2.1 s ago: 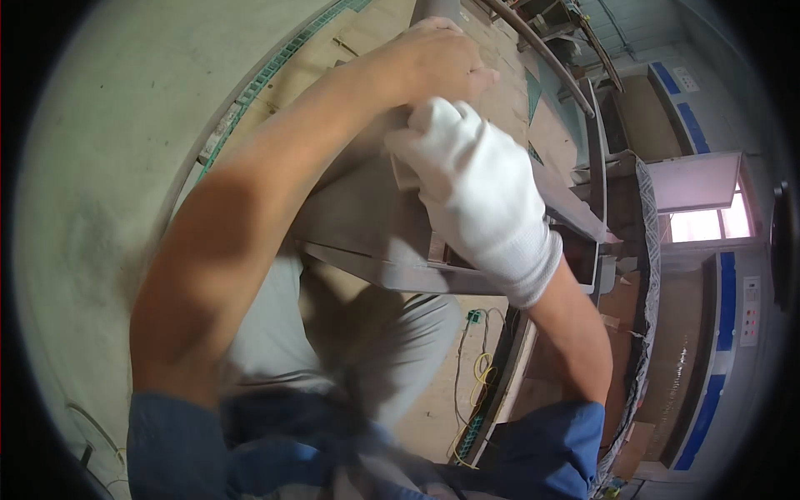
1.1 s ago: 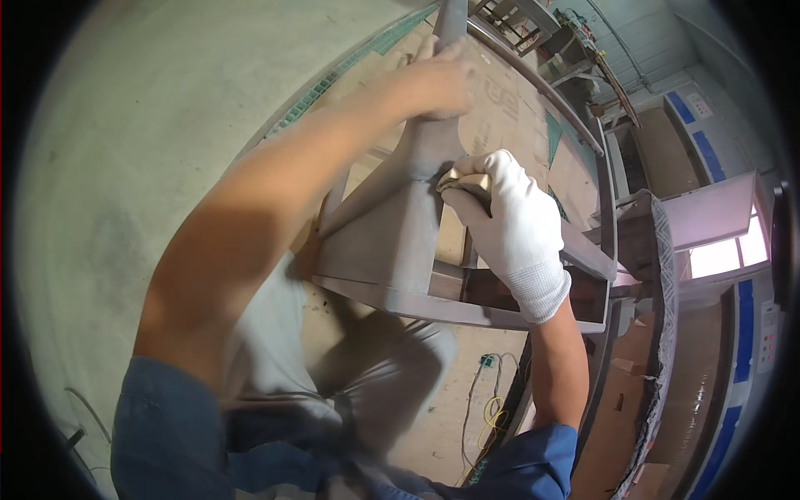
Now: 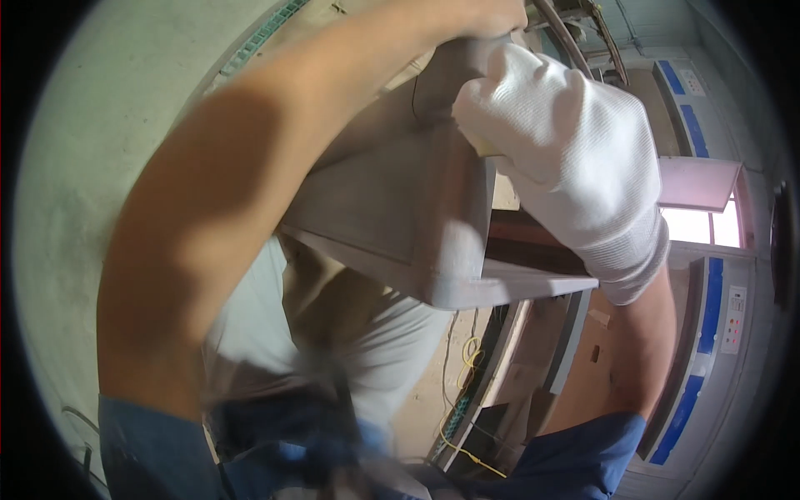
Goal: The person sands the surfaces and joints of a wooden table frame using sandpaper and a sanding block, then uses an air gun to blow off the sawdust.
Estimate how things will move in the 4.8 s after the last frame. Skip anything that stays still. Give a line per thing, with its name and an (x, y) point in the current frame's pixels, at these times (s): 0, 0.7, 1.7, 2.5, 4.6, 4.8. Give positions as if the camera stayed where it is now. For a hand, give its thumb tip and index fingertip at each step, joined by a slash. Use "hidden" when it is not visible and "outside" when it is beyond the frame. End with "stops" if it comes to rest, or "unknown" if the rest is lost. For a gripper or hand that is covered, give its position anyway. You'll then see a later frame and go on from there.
gray sanding sponge: (481, 142) (503, 105) (551, 178) (540, 171) outside outside
left hand: (510, 12)/outside (501, 13)/outside (487, 16)/(473, 16) (507, 28)/(477, 8) (417, 51)/(423, 103) (427, 57)/(440, 109)
right hand: (476, 111)/(446, 91) (472, 125)/(505, 102) (523, 187)/(549, 163) (546, 208)/(572, 174) outside outside

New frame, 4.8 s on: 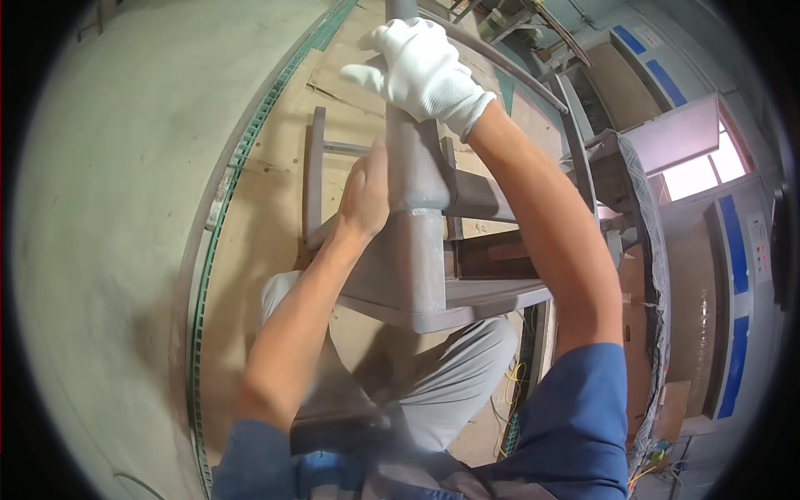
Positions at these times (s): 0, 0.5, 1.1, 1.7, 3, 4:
gray sanding sponge: (379, 60) (331, 103) (432, 122) (492, 141) (578, 180) (527, 172)
left hand: (374, 141)/(397, 174) (360, 153)/(383, 176) (366, 144)/(398, 166) (344, 142)/(375, 147) (417, 222)/(390, 168) (395, 256)/(384, 212)
right hand: (345, 80)/(375, 61) (330, 96)/(344, 66) (357, 16)/(364, 0) (488, 153)/(483, 136) (561, 178)/(557, 175) (530, 184)/(529, 177)

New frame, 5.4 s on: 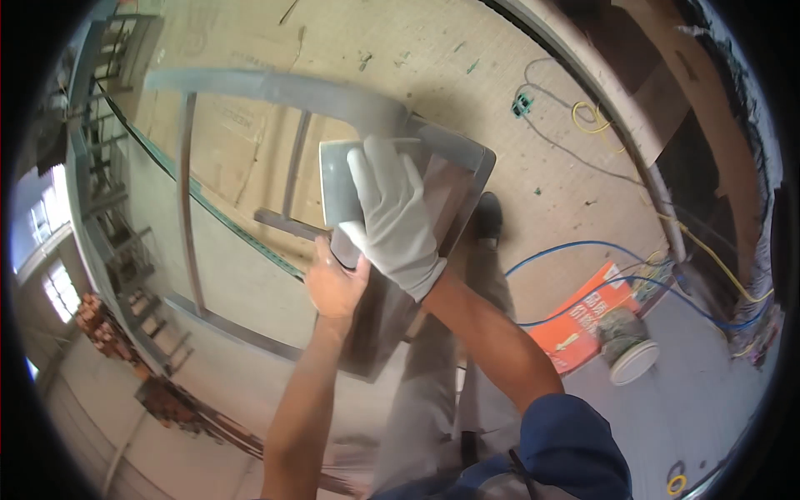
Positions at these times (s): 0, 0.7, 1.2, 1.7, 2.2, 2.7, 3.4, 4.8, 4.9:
gray sanding sponge: (355, 182) (341, 150) (359, 116) (379, 161) (282, 76) (381, 125) (544, 241) (689, 290) (737, 308)
left hand: (368, 248)/(332, 236) (331, 265)/(314, 250) (365, 245)/(331, 241) (379, 261)/(349, 246) (401, 260)/(365, 238) (407, 252)/(371, 236) (389, 258)/(335, 224) (695, 295)/(681, 283) (740, 301)/(728, 264)
right hand: (346, 220)/(360, 150) (330, 193)/(354, 135) (351, 137)/(387, 87) (390, 192)/(377, 122) (280, 123)/(248, 93) (233, 98)/(215, 66) (565, 237)/(561, 223) (748, 315)/(754, 305) (739, 332)/(746, 316)

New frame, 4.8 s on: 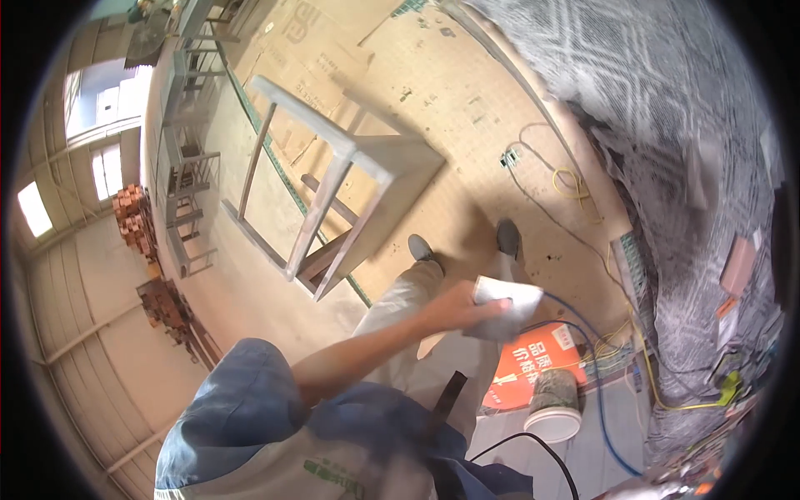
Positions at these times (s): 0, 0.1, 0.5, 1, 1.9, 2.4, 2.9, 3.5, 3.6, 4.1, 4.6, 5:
gray sanding sponge: (504, 307) (518, 329) (358, 257) (313, 202) (321, 203) (302, 241) (306, 274) (309, 271) (309, 270) (301, 263) (305, 263) (314, 276)
orange air blow gun: hidden hidden (416, 320) (276, 84) (406, 175) (352, 247) (315, 303) (262, 252) (268, 259) (234, 230) (303, 303) (323, 298)
left hand: (499, 308)/(505, 303) (505, 313)/(529, 292) (344, 233)/(372, 235) (315, 205)/(307, 196) (321, 208)/(321, 205) (294, 245)/(303, 247) (293, 281)/(317, 276) (300, 278)/(321, 268) (300, 276)/(320, 266) (296, 265)/(307, 260) (298, 269)/(317, 262) (306, 284)/(332, 276)
right hand: (659, 424)/(672, 418) (614, 419)/(631, 409) (399, 328)/(415, 304) (283, 94)/(298, 101) (395, 211)/(407, 213) (345, 285)/(352, 279) (312, 320)/(317, 308) (260, 270)/(277, 268) (263, 277)/(279, 274) (233, 241)/(248, 236) (296, 313)/(302, 309) (322, 322)/(326, 315)

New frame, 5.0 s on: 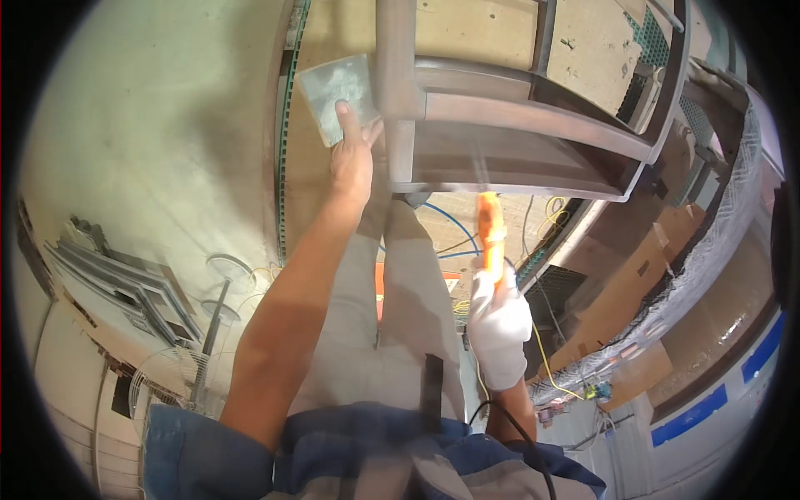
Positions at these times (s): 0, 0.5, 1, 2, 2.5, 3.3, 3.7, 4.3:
gray sanding sponge: (339, 97) (345, 144) (433, 180) (444, 196) (364, 204) (344, 201) (267, 224) (525, 284)
orange air blow gun: (491, 235) (477, 264) (608, 241) (560, 199) (459, 230) (369, 312) (363, 331) (537, 374)
left hand: (331, 109)/(361, 116) (347, 155)/(350, 153) (426, 194)/(434, 158) (422, 206)/(454, 176) (353, 220)/(363, 180) (324, 214)/(335, 186) (266, 215)/(289, 211) (535, 286)/(514, 285)
right hand: (468, 279)/(479, 268) (475, 308)/(484, 302) (608, 269)/(588, 268) (545, 252)/(533, 246) (444, 288)/(450, 283) (383, 351)/(389, 338) (385, 378)/(388, 369) (546, 390)/(535, 390)

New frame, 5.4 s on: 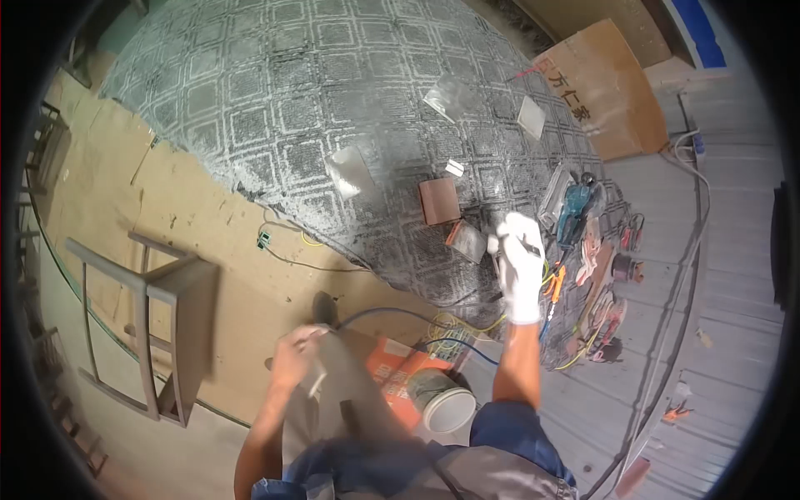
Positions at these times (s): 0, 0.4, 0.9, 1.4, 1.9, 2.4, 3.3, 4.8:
gray sanding sponge: (314, 366) (375, 378) (254, 431) (230, 463) (222, 465) (202, 462) (175, 438) (185, 424)
small metal scraper blade: (496, 260) (433, 333) (243, 412) (210, 455) (205, 453) (194, 453) (175, 428) (169, 407)
left hand: (314, 339)/(318, 336) (383, 337)/(400, 328) (231, 406)/(244, 398) (211, 449)/(215, 443) (209, 454)/(214, 449) (196, 452)/(199, 449) (173, 431)/(170, 429) (180, 414)/(172, 412)
right hand: (509, 232)/(508, 220) (447, 340)/(446, 324) (251, 419)/(236, 416) (208, 462)/(199, 461) (202, 457)/(195, 456) (196, 457)/(186, 456) (182, 425)/(177, 425) (180, 409)/(170, 411)

